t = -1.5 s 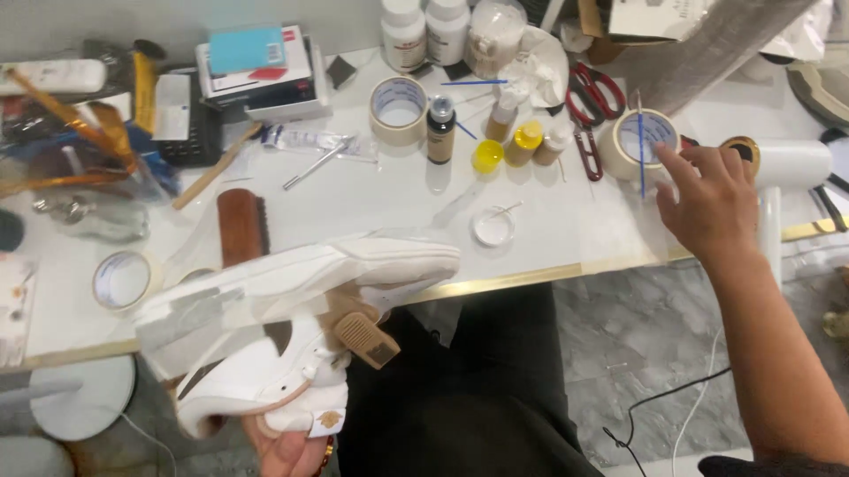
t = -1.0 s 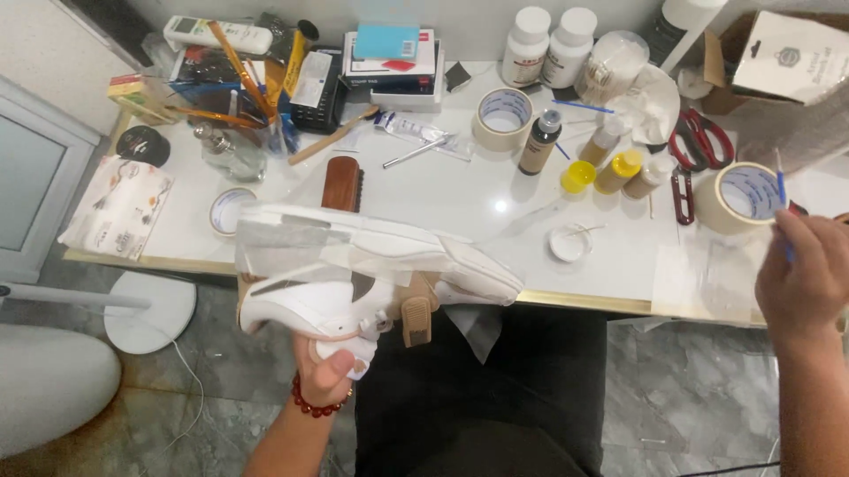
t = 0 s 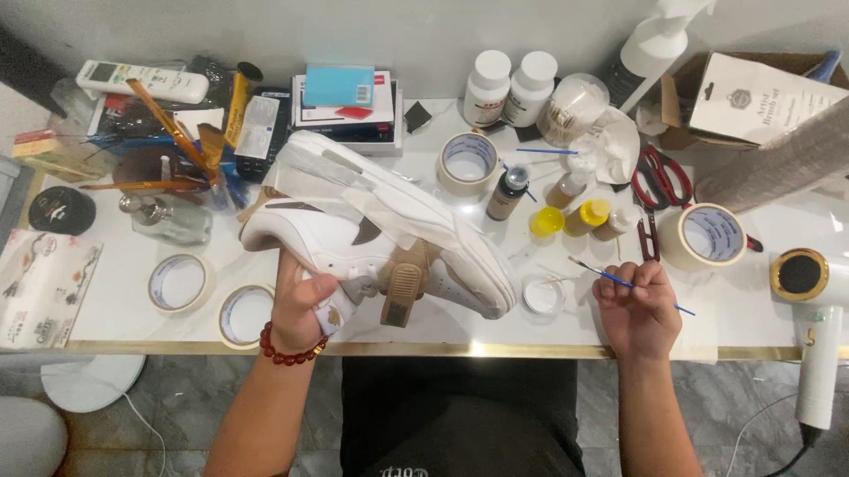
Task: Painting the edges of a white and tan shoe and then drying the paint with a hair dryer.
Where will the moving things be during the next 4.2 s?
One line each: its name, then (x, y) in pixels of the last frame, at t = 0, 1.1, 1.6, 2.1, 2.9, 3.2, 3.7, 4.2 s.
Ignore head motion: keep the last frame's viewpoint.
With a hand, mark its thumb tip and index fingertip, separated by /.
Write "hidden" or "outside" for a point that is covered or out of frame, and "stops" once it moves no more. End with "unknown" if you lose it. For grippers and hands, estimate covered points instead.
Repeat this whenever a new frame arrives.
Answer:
white and tan sneaker: (375, 236) (408, 295) (417, 299) (409, 301) (407, 298) (416, 291) (447, 273) (454, 287)
blue-handled paintbrush: (631, 286) (583, 256) (571, 247) (554, 240) (522, 251) (520, 268) (542, 240) (560, 247)
left hand: (324, 280)/(334, 220) (305, 315)/(351, 272) (301, 331)/(351, 285) (297, 335)/(345, 293) (308, 330)/(353, 293) (344, 312)/(388, 289) (400, 387)/(417, 345) (441, 367)/(440, 317)
right hand: (643, 292)/(640, 291) (547, 289)/(555, 236) (519, 281)/(543, 238) (506, 280)/(527, 231) (535, 282)/(496, 242) (494, 318)/(489, 238) (485, 266)/(505, 209) (521, 274)/(532, 216)

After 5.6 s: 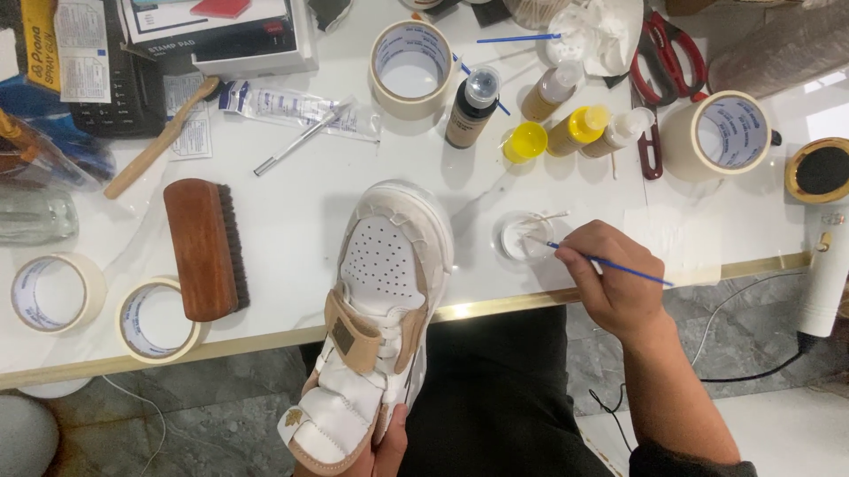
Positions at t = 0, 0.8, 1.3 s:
blue-handled paintbrush: (597, 260) (610, 230) (629, 233)
right hand: (559, 250)/(565, 247) (580, 225)/(577, 231) (604, 228)/(599, 233)

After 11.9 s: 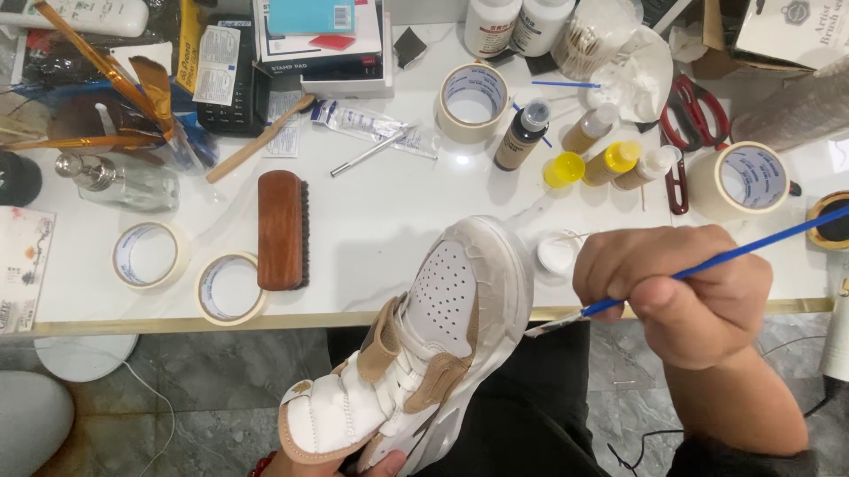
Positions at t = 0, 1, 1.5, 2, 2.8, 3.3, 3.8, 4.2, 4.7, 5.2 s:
blue-handled paintbrush: (690, 272) (739, 266) (750, 224) (730, 305) (629, 396) (617, 421) (610, 423) (604, 422) (605, 421) (598, 434)
right hand: (668, 280)/(631, 282) (665, 296)/(635, 290) (689, 245)/(645, 235) (631, 339)/(608, 325) (613, 430)/(621, 371) (595, 452)/(600, 393) (605, 473)/(604, 408) (597, 472)/(595, 408) outside/(600, 409) outside/(596, 413)

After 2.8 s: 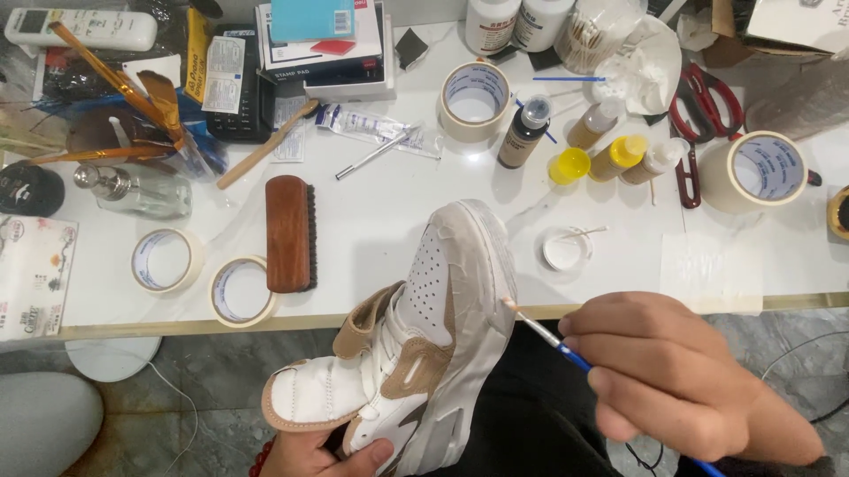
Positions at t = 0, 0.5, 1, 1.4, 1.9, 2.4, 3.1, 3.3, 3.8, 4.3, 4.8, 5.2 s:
blue-handled paintbrush: (617, 391) (606, 416) (600, 418) (593, 417) (594, 416) (586, 429) (568, 452) (587, 405) (613, 403) (594, 421) (604, 418) (606, 416)
right hand: (600, 425)/(610, 366) (583, 447)/(590, 389) (593, 468)/(594, 403) (586, 467)/(585, 403) (590, 475)/(590, 404) (577, 475)/(585, 408) (538, 464)/(552, 427) (567, 445)/(572, 390) (566, 424)/(567, 373) (548, 448)/(554, 395) (551, 443)/(555, 393) (574, 428)/(585, 384)

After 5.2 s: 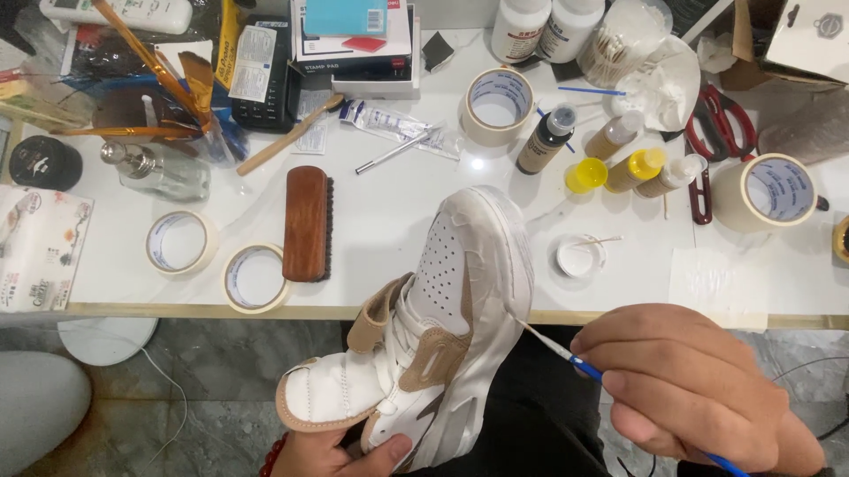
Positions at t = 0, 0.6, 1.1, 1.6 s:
blue-handled paintbrush: (637, 400) (661, 393) (671, 376) (634, 411)
right hand: (606, 411)/(614, 371) (611, 392)/(614, 350) (620, 379)/(631, 333) (613, 461)/(614, 388)

